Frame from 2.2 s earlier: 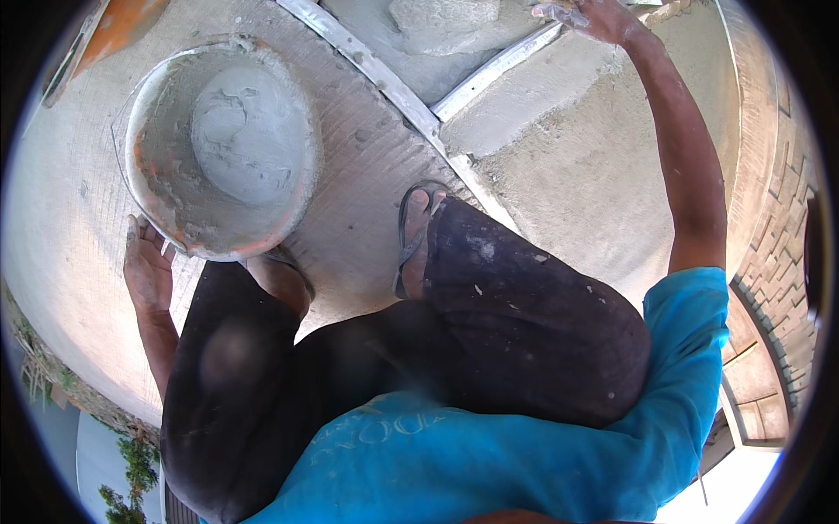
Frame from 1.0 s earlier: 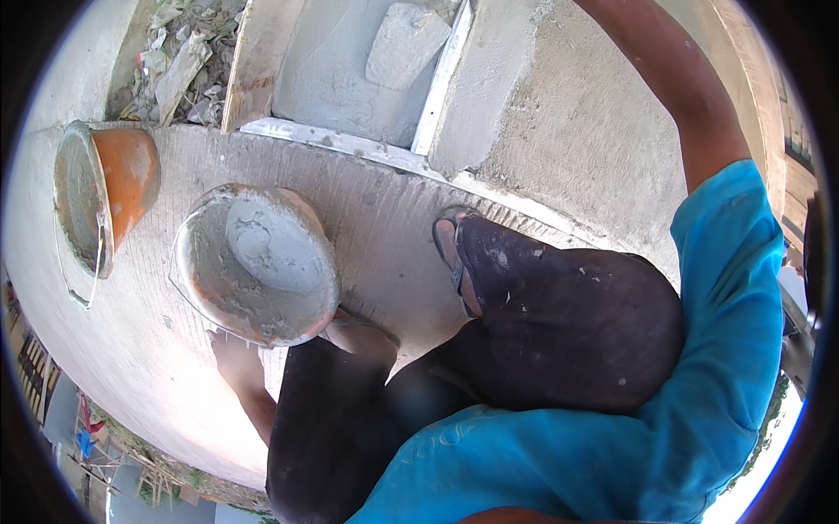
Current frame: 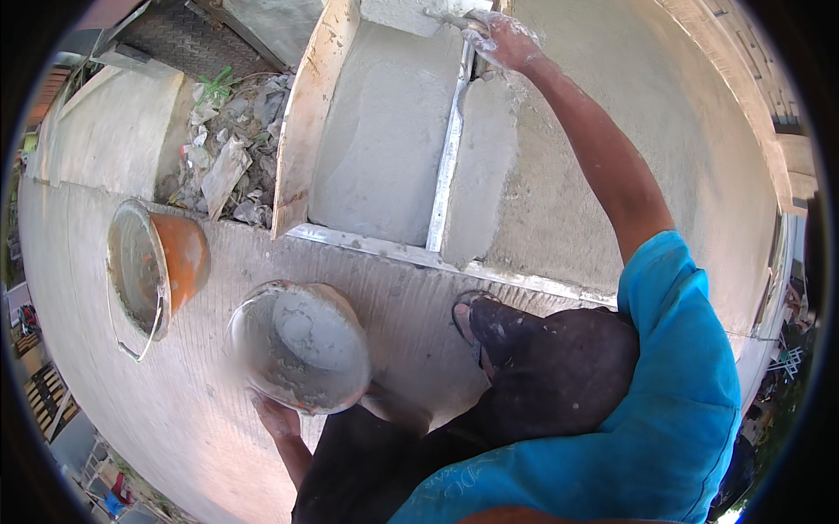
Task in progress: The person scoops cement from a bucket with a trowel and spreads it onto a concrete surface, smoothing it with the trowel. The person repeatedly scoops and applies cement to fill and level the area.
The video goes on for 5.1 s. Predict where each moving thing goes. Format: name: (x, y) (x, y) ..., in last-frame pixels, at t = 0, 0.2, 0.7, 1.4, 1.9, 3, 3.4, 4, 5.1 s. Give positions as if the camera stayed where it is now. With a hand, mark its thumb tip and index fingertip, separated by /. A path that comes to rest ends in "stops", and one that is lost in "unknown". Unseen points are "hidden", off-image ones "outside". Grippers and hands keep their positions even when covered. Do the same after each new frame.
cement trowel with wooden handle: (422, 13) (451, 5) (456, 18) (306, 349) (349, 315) (409, 195) (433, 25) (370, 41) (435, 55)
cement-coated bucket of mortar: (299, 347) (301, 345) (309, 336) (307, 338) (308, 336) (311, 329) (311, 336) (304, 347) (305, 344)
left hand: (244, 393)/(255, 367) (248, 390)/(259, 365) (262, 376)/(268, 356) (250, 345)/(266, 319) (252, 344)/(266, 320) (248, 368)/(255, 352) (249, 377)/(258, 359) (247, 385)/(259, 370) (246, 379)/(259, 363)
right hand: (461, 36)/(469, 17) (473, 20)/outside (491, 68)/(497, 24) (359, 337)/(331, 336) (398, 325)/(387, 289) (472, 192)/(479, 218) (450, 59)/(471, 40) (348, 61)/(362, 64) (420, 68)/(418, 72)

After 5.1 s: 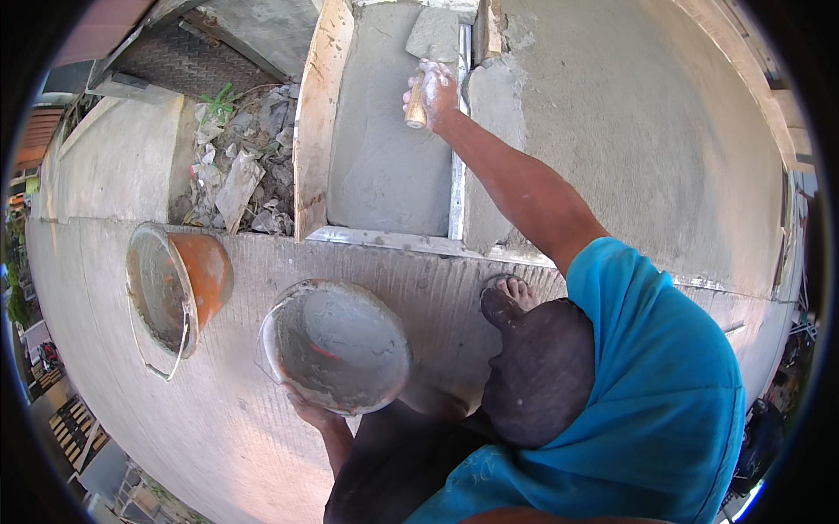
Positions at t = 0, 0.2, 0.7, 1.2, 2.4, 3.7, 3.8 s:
cement trowel with wooden handle: (431, 50) (389, 48) (383, 46) (426, 50) (356, 214) (337, 262) (359, 255)
left hand: (279, 389)/(291, 371) (280, 390)/(291, 373) (281, 391)/(291, 373) (280, 388)/(290, 372) (279, 386)/(291, 367) (284, 353)/(294, 329) (288, 348)/(299, 324)
right hand: (419, 64)/(418, 68) (377, 69)/(378, 71) (367, 64)/(373, 66) (410, 65)/(410, 70) (431, 253)/(415, 209) (396, 264)/(368, 232) (398, 251)/(383, 213)

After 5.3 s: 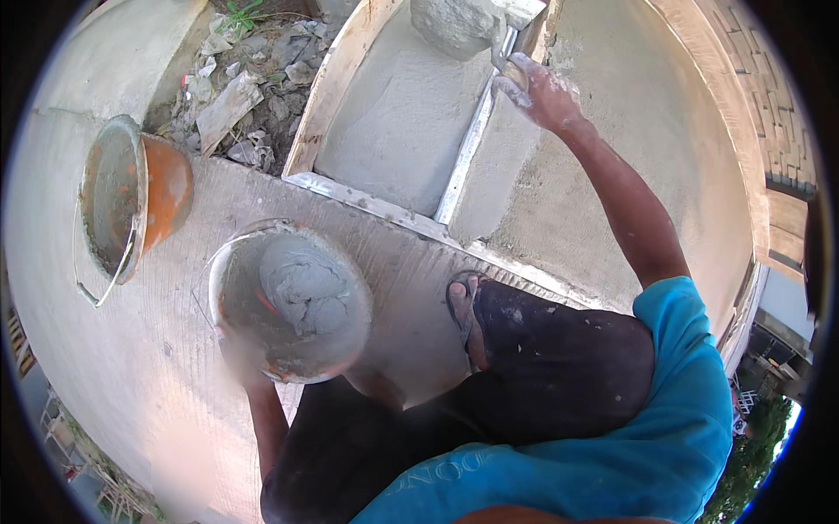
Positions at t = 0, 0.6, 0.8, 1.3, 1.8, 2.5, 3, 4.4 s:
cement trowel with wooden handle: (477, 29) (500, 4) (538, 2) (480, 17) (484, 5) (460, 18) (441, 41) (389, 160)
left hand: (222, 325)/(230, 321) (238, 327)/(221, 323) (218, 328)/(230, 308) (218, 328)/(233, 309) (217, 332)/(227, 318) (216, 341)/(227, 324) (216, 337)/(227, 324) (213, 328)/(230, 310)
right hand: (497, 85)/(511, 58) (494, 63)/(514, 37) (489, 55)/(513, 36) (485, 84)/(499, 60) (521, 53)/(535, 35) (481, 40)/(490, 29) (468, 64)/(478, 46) (413, 177)/(423, 153)

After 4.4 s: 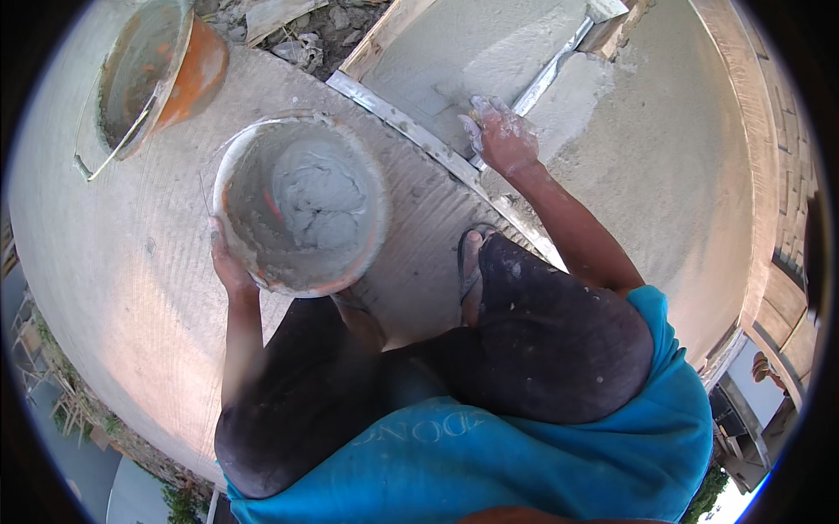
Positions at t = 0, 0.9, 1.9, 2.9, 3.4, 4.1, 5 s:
cement trowel with wooden handle: (443, 97) (553, 7) (478, 96) (523, 29) (526, 8) outside outside
cement-coated bucket of mortar: (302, 204) (280, 211) (283, 207) (271, 216) (275, 214) stops
left hand: (210, 220)/(232, 207) (207, 228)/(221, 218) (218, 230)/(208, 216) (208, 232)/(208, 224) (204, 233)/(216, 220) (209, 230)/(221, 214) (201, 228)/(220, 209)
right hand: (463, 120)/(478, 101) (574, 45)/(584, 34) (509, 136)/(513, 113) (541, 65)/(552, 54) (549, 35)/(559, 24) (560, 2)/outside (576, 40)/(592, 27)

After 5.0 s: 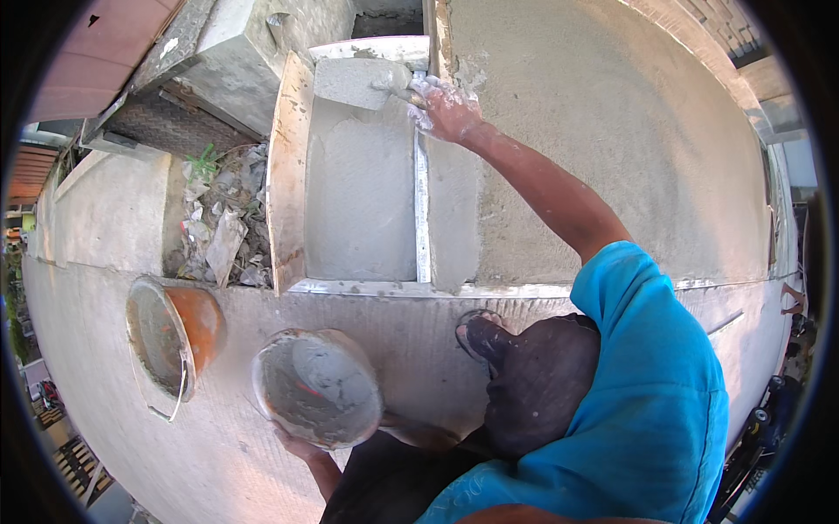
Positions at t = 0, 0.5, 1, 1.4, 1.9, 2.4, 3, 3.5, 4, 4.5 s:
cement trowel with wooden handle: (370, 84) (362, 103) (365, 121) (364, 270) (361, 155) (388, 97) (378, 160) (389, 185) (384, 109) (375, 162)
left hand: (270, 427)/(278, 407) (289, 434)/(280, 404) (287, 422)/(294, 401) (315, 425)/(310, 407) (317, 426)/(312, 407) unknown
right hand: (410, 114)/(413, 88) (401, 138)/(399, 122) (416, 176)/(415, 135) (425, 291)/(404, 254) (415, 191)/(421, 161) (409, 115)/(426, 120) (414, 178)/(420, 152) (428, 203)/(427, 182) (417, 130)/(421, 103) (412, 167)/(412, 138)

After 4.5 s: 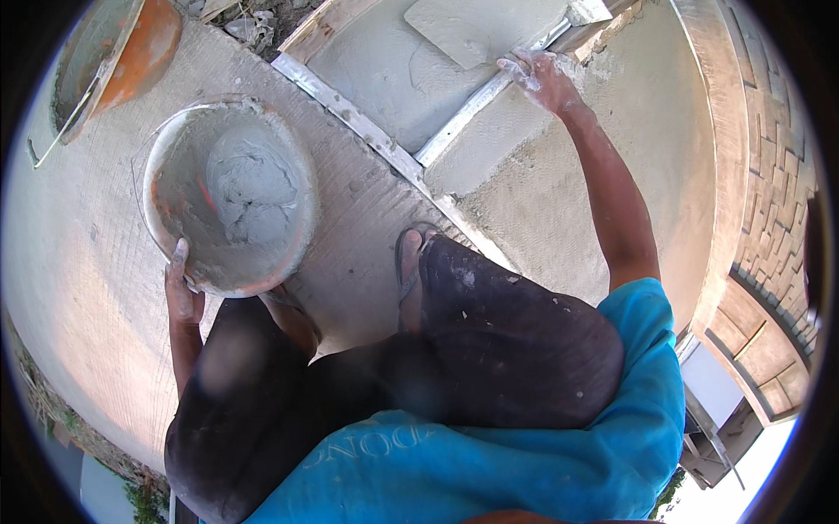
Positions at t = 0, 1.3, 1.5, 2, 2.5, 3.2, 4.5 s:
cement trowel with wooden handle: (472, 34) (457, 65) (450, 84) (435, 99) (447, 27) (437, 33) (426, 84)
right hand: (503, 69)/(518, 51) (522, 78)/(508, 51) (519, 77)/(502, 55) (492, 81)/(476, 61) (498, 45)/(496, 22) (474, 58)/(488, 42) (467, 112)/(474, 86)

